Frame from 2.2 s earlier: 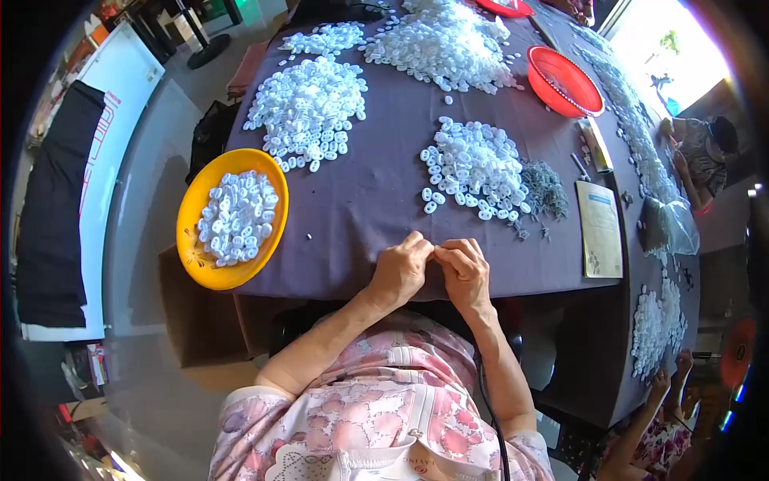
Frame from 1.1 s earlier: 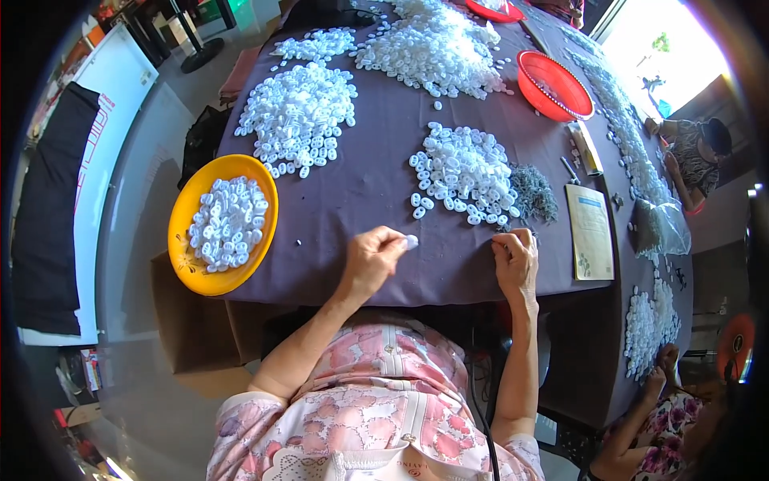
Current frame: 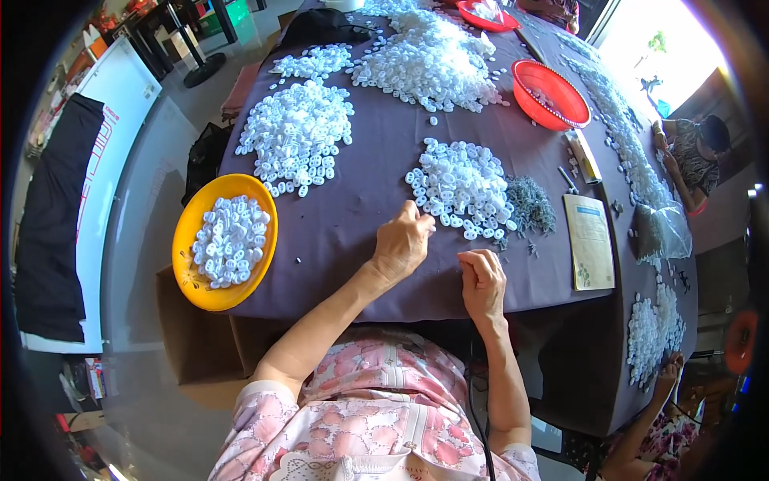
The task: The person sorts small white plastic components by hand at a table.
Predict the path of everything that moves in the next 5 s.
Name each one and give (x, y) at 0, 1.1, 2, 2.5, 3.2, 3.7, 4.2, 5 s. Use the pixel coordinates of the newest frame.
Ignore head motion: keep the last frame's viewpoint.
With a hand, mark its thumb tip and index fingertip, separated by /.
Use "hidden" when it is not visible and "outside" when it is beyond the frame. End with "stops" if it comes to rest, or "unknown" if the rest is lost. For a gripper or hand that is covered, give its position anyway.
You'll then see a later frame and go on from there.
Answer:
white oval plastic piece: hidden (446, 227) (434, 245) (425, 255) (420, 262) (418, 261) (418, 264) (416, 267)
left hand: (428, 231)/(428, 224) (443, 224)/(441, 222) (430, 234)/(436, 236) (425, 250)/(426, 251) (418, 257)/(422, 256) (417, 258)/(419, 255) (418, 259)/(419, 258) (418, 262)/(417, 262)
right hand: (465, 263)/(463, 257) (464, 263)/(461, 257) (445, 243)/(446, 240) (433, 255)/(433, 252) (428, 261)/(427, 257) (428, 265)/(427, 263) (423, 266)/(424, 264) (423, 270)/(423, 267)

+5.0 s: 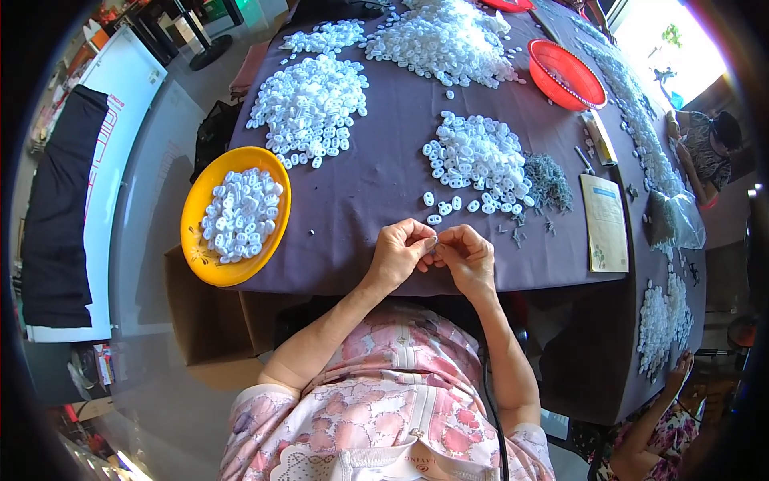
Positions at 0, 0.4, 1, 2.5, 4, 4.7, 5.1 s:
white oval plastic piece: (434, 219) (434, 219) (434, 219) (447, 228) hidden hidden hidden
left hand: (434, 236)/(434, 236) (433, 236)/(434, 236) (431, 233)/(432, 233) (430, 231)/(431, 232) (444, 252)/(447, 243) (445, 255)/(446, 252) (443, 252)/(443, 251)
right hand: (439, 245)/(439, 241) (435, 244)/(439, 240) (439, 241)/(439, 241) (447, 231)/(447, 221) (457, 259)/(453, 251) stops

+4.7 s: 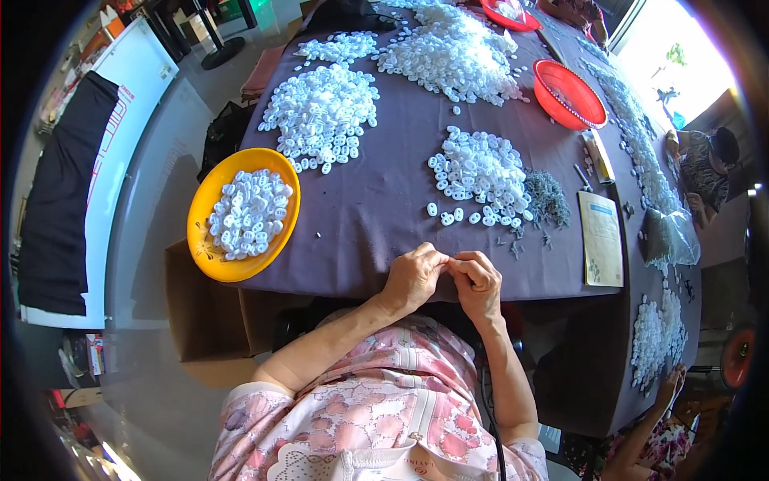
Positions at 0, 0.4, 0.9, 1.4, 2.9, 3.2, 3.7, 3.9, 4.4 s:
white oval plastic piece: (448, 218) (448, 218) (448, 218) (448, 218) (445, 216) (440, 222) (433, 230) (433, 243) (439, 253)
left hand: (445, 263)/(447, 261) (443, 261)/(444, 260) (443, 255)/(437, 256) (438, 253)/(435, 255) (439, 226)/(444, 219) (441, 223)/(439, 221) (430, 232)/(428, 233) (431, 245)/(429, 242) (436, 252)/(442, 245)
right hand: (453, 266)/(453, 263) (453, 265)/(453, 262) (446, 268)/(450, 253) (451, 269)/(452, 255) (476, 250)/(478, 239) (476, 250)/(475, 245) (460, 252)/(461, 250) (441, 250)/(442, 248) (450, 247)/(448, 246)

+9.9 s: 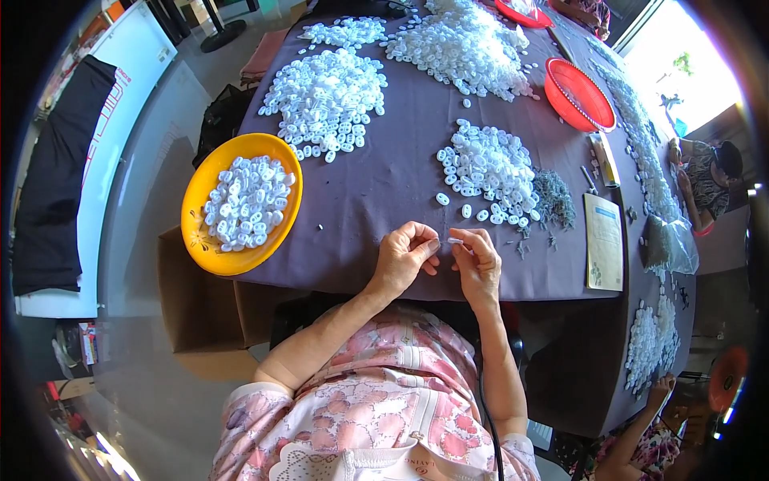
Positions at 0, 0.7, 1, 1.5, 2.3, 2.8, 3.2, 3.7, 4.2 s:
right hand: (456, 243)/(452, 232) (456, 243)/(454, 228) (451, 245)/(448, 233) (451, 247)/(446, 232) (446, 248)/(445, 236) (447, 250)/(445, 238) (457, 257)/(454, 251) (454, 259)/(454, 255) (454, 262)/(453, 257)

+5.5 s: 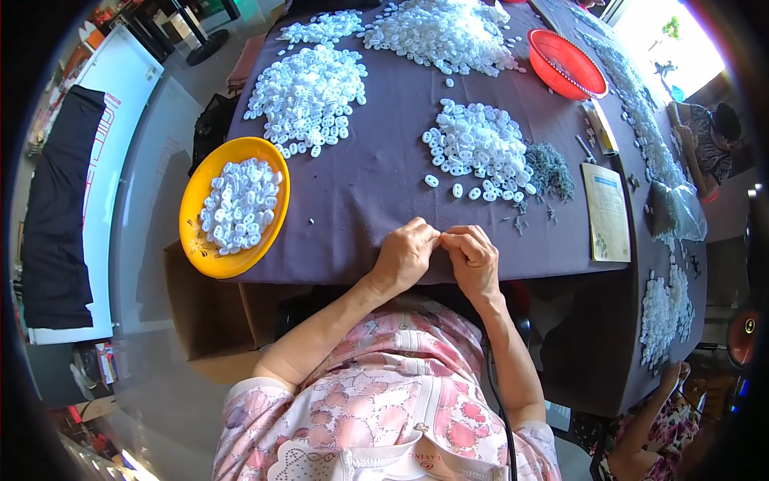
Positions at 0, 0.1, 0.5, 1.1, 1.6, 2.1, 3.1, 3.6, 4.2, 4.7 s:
white oval plastic piece: hidden (439, 236) (440, 237) (284, 183) hidden hidden hidden hidden hidden hidden
white oval plastic piece: (431, 180) (431, 180) (431, 180) (431, 180) (431, 180) (436, 196) (445, 229) stops
left hand: (435, 237)/(435, 238) (434, 232)/(433, 235) (435, 229)/(433, 234) (283, 182)/(282, 183) (414, 188)/(416, 185) (461, 180)/(459, 176) (445, 225)/(450, 222) (441, 224)/(446, 227) (442, 227)/(445, 231) (443, 228)/(447, 233)
right hand: (447, 244)/(445, 238) (445, 243)/(446, 233) (440, 248)/(446, 226) (512, 220)/(512, 218) (484, 219)/(487, 219) (473, 225)/(471, 215) (456, 231)/(455, 226) (451, 232)/(448, 230) stops

